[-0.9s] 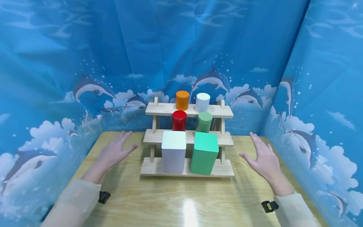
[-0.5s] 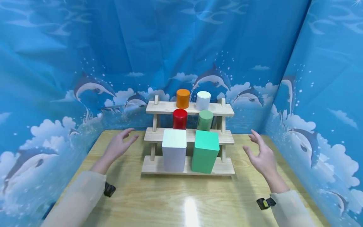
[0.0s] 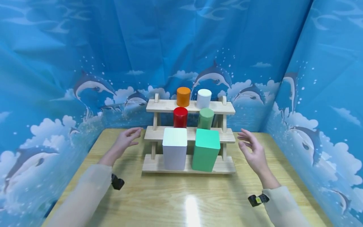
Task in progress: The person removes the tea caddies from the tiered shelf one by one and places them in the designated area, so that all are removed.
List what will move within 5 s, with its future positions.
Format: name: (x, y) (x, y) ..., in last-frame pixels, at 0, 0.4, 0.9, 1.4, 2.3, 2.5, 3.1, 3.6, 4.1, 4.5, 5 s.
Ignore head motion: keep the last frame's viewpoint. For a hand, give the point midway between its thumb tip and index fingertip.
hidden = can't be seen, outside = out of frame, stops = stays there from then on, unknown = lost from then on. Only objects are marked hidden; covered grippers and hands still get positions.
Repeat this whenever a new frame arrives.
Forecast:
green square tea tin: (206, 149) (206, 149) (206, 149) (206, 149) (206, 149) (206, 150) (209, 155) (209, 163) (204, 169) (199, 173) (189, 177)
left hand: (141, 129) (145, 131) (148, 131) stops
right hand: (241, 136) (232, 137) (222, 140) (216, 140) (212, 142) (211, 142) (216, 150) (216, 158) (211, 166) (205, 169) (195, 173)

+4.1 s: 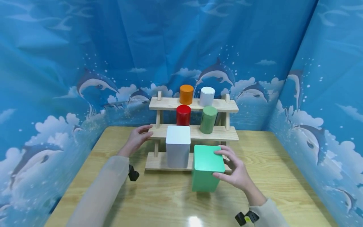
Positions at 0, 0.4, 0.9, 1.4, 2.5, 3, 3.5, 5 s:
green square tea tin: (208, 168) (202, 172) (193, 175) (181, 179) (160, 177) (155, 178) stops
right hand: (215, 164) (208, 168) (199, 172) (186, 175) (166, 176) (161, 175) (160, 176) (176, 169)

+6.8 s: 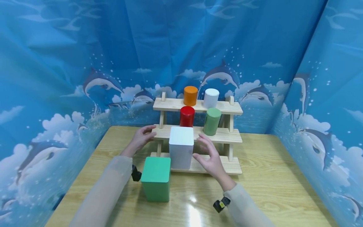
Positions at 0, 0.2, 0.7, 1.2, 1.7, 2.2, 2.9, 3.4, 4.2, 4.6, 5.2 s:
white square tea tin: (181, 148) (181, 148) (181, 148) (181, 148) (181, 147) (181, 146) (181, 147) (185, 149) (190, 155) (192, 159) (190, 168)
right hand: (195, 147) (194, 143) (191, 138) (187, 138) (184, 139) (183, 140) (183, 142) (188, 145) (193, 152) (196, 158) (194, 168)

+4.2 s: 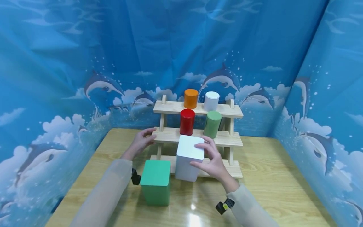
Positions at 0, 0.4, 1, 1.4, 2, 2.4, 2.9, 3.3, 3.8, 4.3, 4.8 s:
white square tea tin: (189, 158) (191, 162) (190, 171) (188, 179) (185, 183) stops
right hand: (193, 155) (195, 161) (194, 171) (191, 179) (188, 183) (188, 183) (189, 183) (194, 181) (204, 178) (209, 170) (217, 149)

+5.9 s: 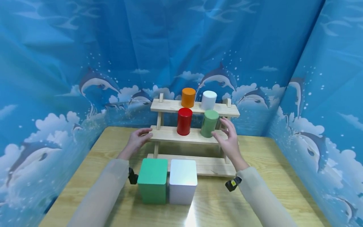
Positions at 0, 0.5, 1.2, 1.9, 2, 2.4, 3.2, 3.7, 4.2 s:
pale green cylindrical tea caddy: (210, 124) (210, 124) (210, 123) (210, 126) (210, 126) (210, 128) (212, 135) (212, 145) (214, 156)
right hand: (216, 126) (214, 121) (209, 119) (211, 123) (211, 124) (212, 127) (215, 134) (215, 144) (218, 156)

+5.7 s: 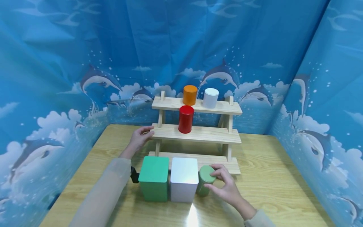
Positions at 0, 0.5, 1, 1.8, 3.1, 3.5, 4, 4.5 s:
right hand: (208, 181) (206, 185) (206, 186) (213, 174) (213, 154) (211, 147) (206, 141) (201, 133)

